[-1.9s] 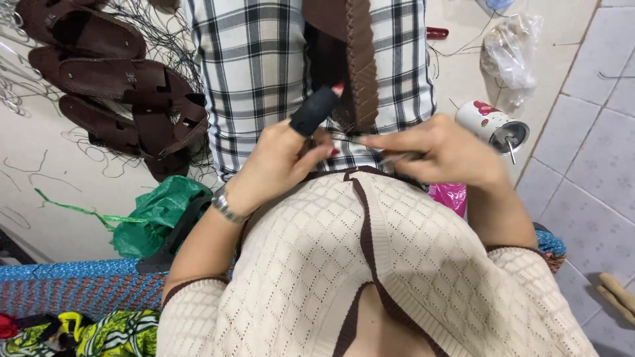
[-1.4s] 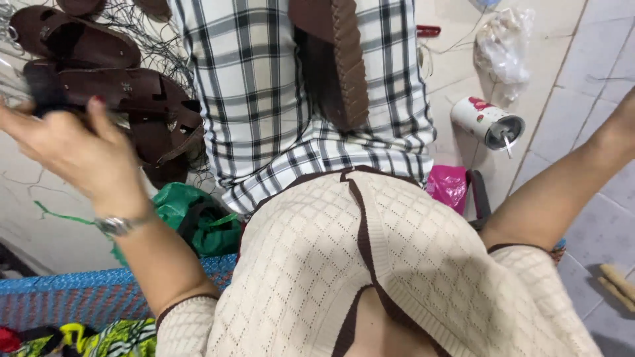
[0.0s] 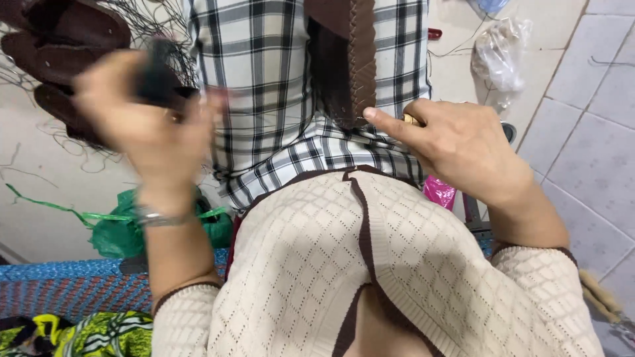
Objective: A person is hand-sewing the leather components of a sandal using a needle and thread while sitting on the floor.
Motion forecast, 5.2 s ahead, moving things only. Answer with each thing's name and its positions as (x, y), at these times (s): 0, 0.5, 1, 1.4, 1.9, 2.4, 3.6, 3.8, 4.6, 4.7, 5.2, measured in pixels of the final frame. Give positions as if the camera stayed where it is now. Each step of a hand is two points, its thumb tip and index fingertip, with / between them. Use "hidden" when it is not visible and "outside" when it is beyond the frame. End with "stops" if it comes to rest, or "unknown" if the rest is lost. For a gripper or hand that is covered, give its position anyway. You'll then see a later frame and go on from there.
brown leather sandal with stitched edge: (343, 60) (348, 55) (346, 53) (342, 60) (364, 52) (353, 54) (364, 56) (352, 56) (349, 58) stops
wooden-handled sewing awl: (410, 120) (407, 117) (383, 120) (365, 122) (393, 128) (424, 134) (479, 106) (424, 145) (412, 131) (396, 128) (407, 126)
dark sewing thread: hidden hidden hidden (335, 152) (368, 120) (376, 135) (411, 115) (357, 140) (351, 129) (350, 127) (365, 123)
left hand: (218, 97)/(157, 67) (369, 124)/(329, 100) (360, 128)/(328, 94) (329, 167)/(338, 149) (352, 139)/(355, 113) (354, 129)/(348, 90) (365, 125)/(360, 100) (334, 146)/(335, 134) (333, 134)/(324, 122) (336, 130)/(333, 122) (358, 126)/(347, 109)
right hand: (406, 117)/(372, 108) (408, 126)/(374, 105) (394, 120)/(365, 104) (386, 131)/(380, 125) (443, 149)/(403, 120) (384, 156)/(388, 138) (439, 124)/(435, 120) (405, 154)/(381, 148) (376, 124)/(393, 82) (361, 123)/(381, 89) (380, 113)/(375, 85)

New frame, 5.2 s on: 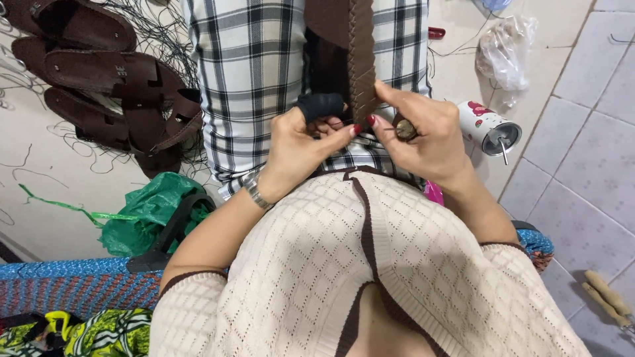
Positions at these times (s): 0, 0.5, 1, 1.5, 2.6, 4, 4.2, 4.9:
wooden-handled sewing awl: (403, 129) (402, 132) (399, 124) (410, 117) hidden (401, 143) (421, 140) (435, 126)
dark sewing thread: (361, 126) (354, 135) (348, 116) hidden hidden (377, 140) (366, 142) (384, 126)
left hand: (355, 129)/(344, 112) (333, 135)/(321, 144) (330, 101)/(312, 117) (109, 91)/(97, 118) (355, 137)/(320, 102) (362, 140)/(337, 94) (344, 138)/(342, 91) (351, 135)/(351, 125)
right hand: (376, 117)/(371, 89) (370, 128)/(372, 117) (359, 121)/(362, 130) (398, 137)/(371, 110) (374, 125)/(359, 112) (440, 167)/(399, 133) (387, 154)/(386, 147) (412, 132)/(408, 137)

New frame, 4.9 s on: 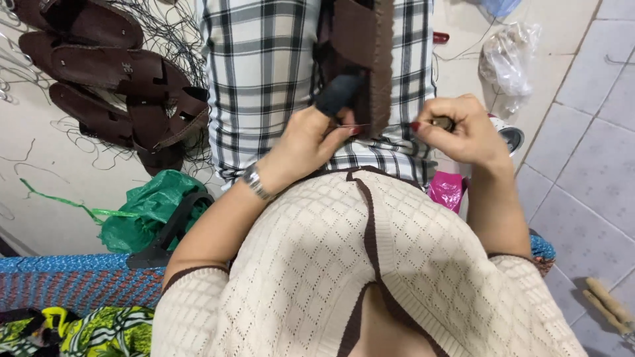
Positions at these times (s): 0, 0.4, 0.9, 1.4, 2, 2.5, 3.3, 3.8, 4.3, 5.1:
brown leather sandal with stitched edge: (359, 61) (346, 63) (348, 66) (349, 67) (351, 66) (365, 58) (353, 57) (358, 59) stops
wooden-handled sewing awl: (440, 124) (422, 126) (400, 129) (405, 152) (410, 122) (413, 124) (368, 118) (395, 122) (423, 126) (545, 109)
dark sewing thread: (389, 124) (338, 122) (277, 120) hidden hidden hidden (347, 131) (395, 130) (381, 133) hidden
left hand: (355, 132)/(355, 122) (276, 106)/(273, 117) (336, 140)/(322, 139) (341, 128)/(333, 124) (244, 115)/(191, 95) (378, 136)/(341, 111) (328, 154)/(340, 137) (354, 150)/(348, 110) (357, 126)/(343, 76) (384, 145)/(356, 85)
right hand: (417, 130)/(413, 135) (420, 126)/(419, 123) (375, 140)/(375, 124) (366, 154)/(366, 157) (401, 129)/(375, 114) (426, 137)/(383, 107) (409, 115)/(388, 116) (468, 151)/(429, 120) (390, 135)/(402, 117) (575, 71)/(588, 60)

